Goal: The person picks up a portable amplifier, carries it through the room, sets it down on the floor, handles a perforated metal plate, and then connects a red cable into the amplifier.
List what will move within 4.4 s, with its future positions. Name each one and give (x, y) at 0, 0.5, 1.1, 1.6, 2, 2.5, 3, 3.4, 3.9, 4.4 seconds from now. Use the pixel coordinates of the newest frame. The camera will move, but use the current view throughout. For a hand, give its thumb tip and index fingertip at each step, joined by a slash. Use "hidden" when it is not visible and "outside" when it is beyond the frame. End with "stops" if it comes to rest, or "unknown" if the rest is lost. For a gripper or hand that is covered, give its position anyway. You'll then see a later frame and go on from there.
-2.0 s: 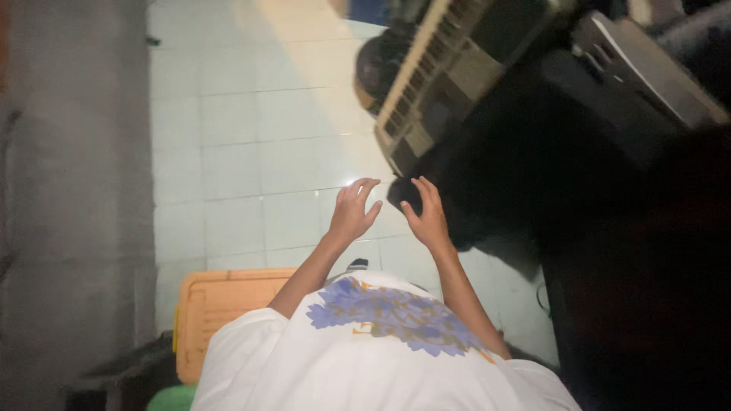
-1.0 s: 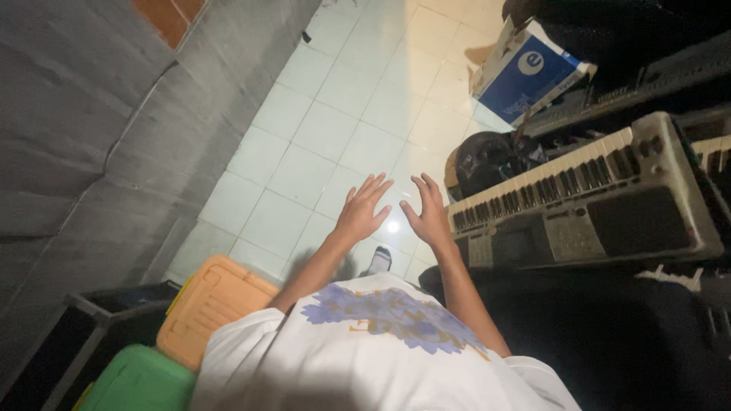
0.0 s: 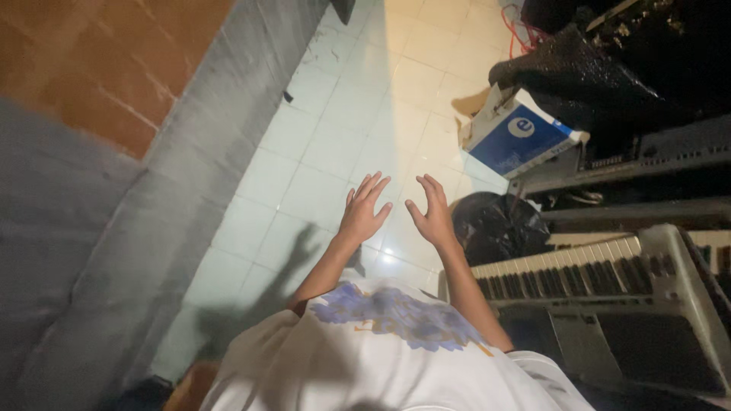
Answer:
left hand: (390, 207)/(387, 179) (361, 139)/(357, 114) (385, 62)/(382, 37) (420, 12)/outside outside outside outside outside outside outside
right hand: (408, 203)/(419, 177) (376, 138)/(386, 114) (400, 55)/(411, 32) (426, 12)/outside outside outside outside outside outside outside

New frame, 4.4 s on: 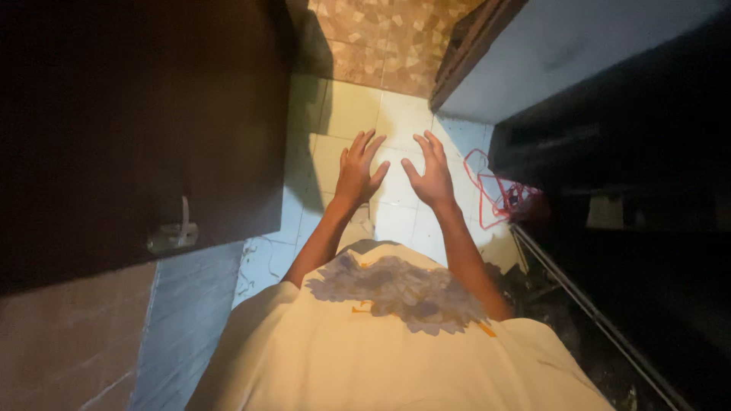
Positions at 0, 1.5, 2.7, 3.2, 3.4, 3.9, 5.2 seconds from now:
left hand: (387, 166)/(382, 138) outside outside outside outside outside outside
right hand: (403, 162)/(417, 136) outside outside outside outside outside outside

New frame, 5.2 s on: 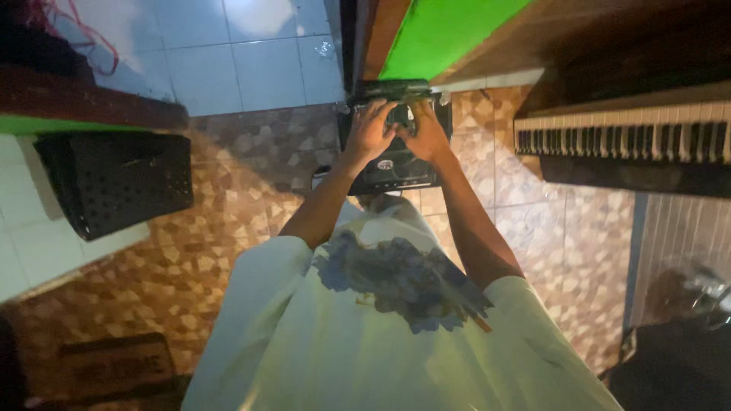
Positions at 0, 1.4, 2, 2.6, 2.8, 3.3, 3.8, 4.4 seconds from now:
black portable amplifier: (394, 143) (394, 142) (394, 145) (396, 158) (398, 165) (396, 172) (398, 185) (396, 199)
left hand: (395, 126)/(392, 102) (385, 127)/(380, 87) (388, 123)/(377, 81) (383, 124)/(381, 98) (382, 122)/(381, 113) (384, 134)/(376, 125) (384, 152)/(377, 145) (376, 177)/(373, 174)
right hand: (397, 128)/(407, 99) (387, 124)/(394, 78) (388, 121)/(393, 78) (384, 120)/(392, 94) (379, 118)/(393, 101) (378, 125)/(393, 112) (377, 145)/(387, 139) (367, 172)/(375, 166)

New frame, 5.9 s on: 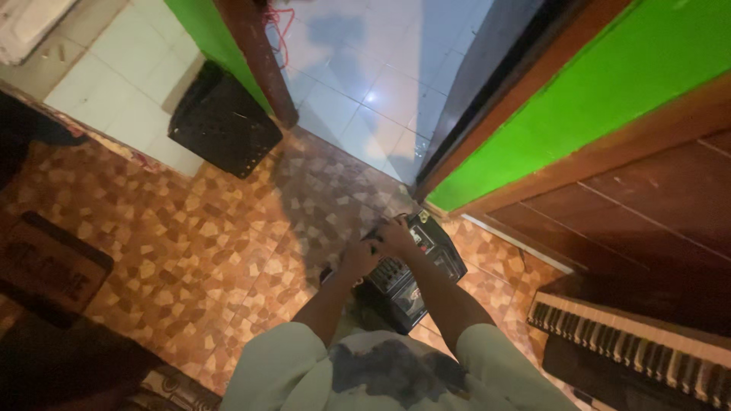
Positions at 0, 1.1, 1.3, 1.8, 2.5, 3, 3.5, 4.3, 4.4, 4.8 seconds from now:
black portable amplifier: (408, 272) (392, 250) (395, 249) (394, 249) (375, 244) (389, 250) (392, 253) (389, 257) (386, 257) (375, 251)
left hand: (382, 249)/(379, 242) (345, 249)/(347, 237) (346, 252)/(348, 233) (337, 242)/(341, 225) (318, 209)/(330, 195) (363, 220)/(380, 217) (367, 231)/(378, 236) (358, 216)/(362, 225) (356, 215)/(360, 223) (349, 207)/(354, 215)
right hand: (369, 243)/(378, 238) (350, 225)/(381, 215) (349, 225)/(373, 222) (354, 223)/(373, 228) (354, 213)/(360, 224) (366, 216)/(364, 222) (362, 220)/(368, 222) (356, 221)/(358, 226) (354, 219)/(356, 223) (348, 210)/(351, 216)

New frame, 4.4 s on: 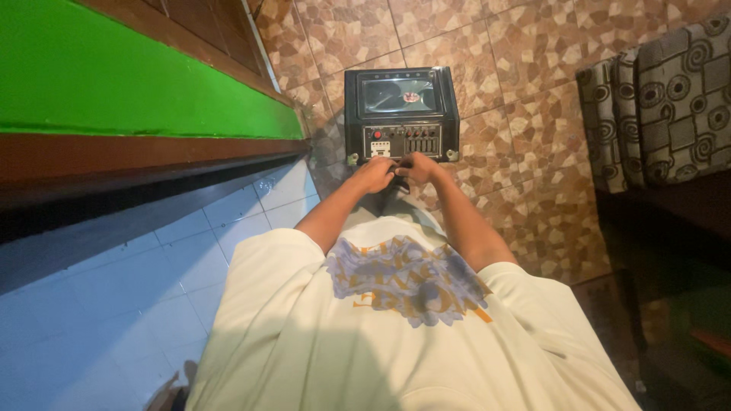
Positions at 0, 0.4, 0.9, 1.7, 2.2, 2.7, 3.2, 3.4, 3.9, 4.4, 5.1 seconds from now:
black portable amplifier: (401, 118) (404, 131) (406, 139) (412, 180) (407, 204) (396, 215) (382, 230) (373, 236) (356, 245) (346, 251) (319, 257)
left hand: (393, 175)/(395, 165) (392, 186)/(393, 176) (389, 190)/(395, 177) (377, 222)/(389, 213) (361, 235)/(376, 224) (348, 244)/(362, 236) (330, 251)/(343, 244) (324, 255)/(334, 249) (304, 266)/(313, 258) (294, 269)/(301, 260) (275, 280)/(281, 272)
right hand: (396, 173)/(396, 169) (394, 185)/(395, 178) (391, 192)/(392, 184) (379, 223)/(383, 214) (365, 231)/(370, 230) (352, 241)/(358, 238) (334, 250)/(342, 247) (324, 257)/(331, 253) (306, 266)/(315, 264) (293, 270)/(303, 273) (273, 284)/(286, 283)

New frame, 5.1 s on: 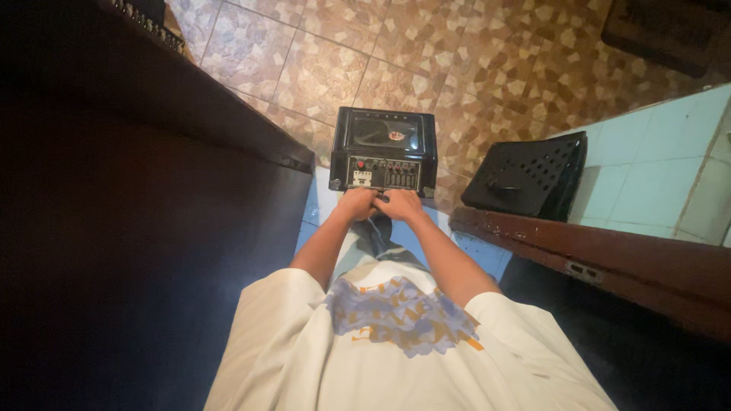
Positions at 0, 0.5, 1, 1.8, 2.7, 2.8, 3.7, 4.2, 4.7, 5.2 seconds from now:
black portable amplifier: (384, 152) (380, 178) (380, 199) (372, 244) (375, 290) (377, 296) (388, 337) (397, 354) (411, 368) (417, 371)
left hand: (375, 209)/(373, 201) (373, 233)/(371, 223) (374, 254)/(371, 245) (375, 296)/(372, 289) (385, 332)/(382, 327) (387, 337)/(384, 331) (411, 377)/(407, 368) (432, 388)/(425, 379) (456, 401)/(461, 383) (454, 401)/(454, 387)
right hand: (373, 201)/(384, 200) (369, 227)/(382, 228) (370, 249)/(381, 249) (371, 298)/(380, 287) (387, 342)/(400, 326) (388, 346)/(402, 331) (405, 376)/(414, 367) (421, 388)/(430, 373) (443, 396)/(452, 374) (452, 402)/(460, 381)

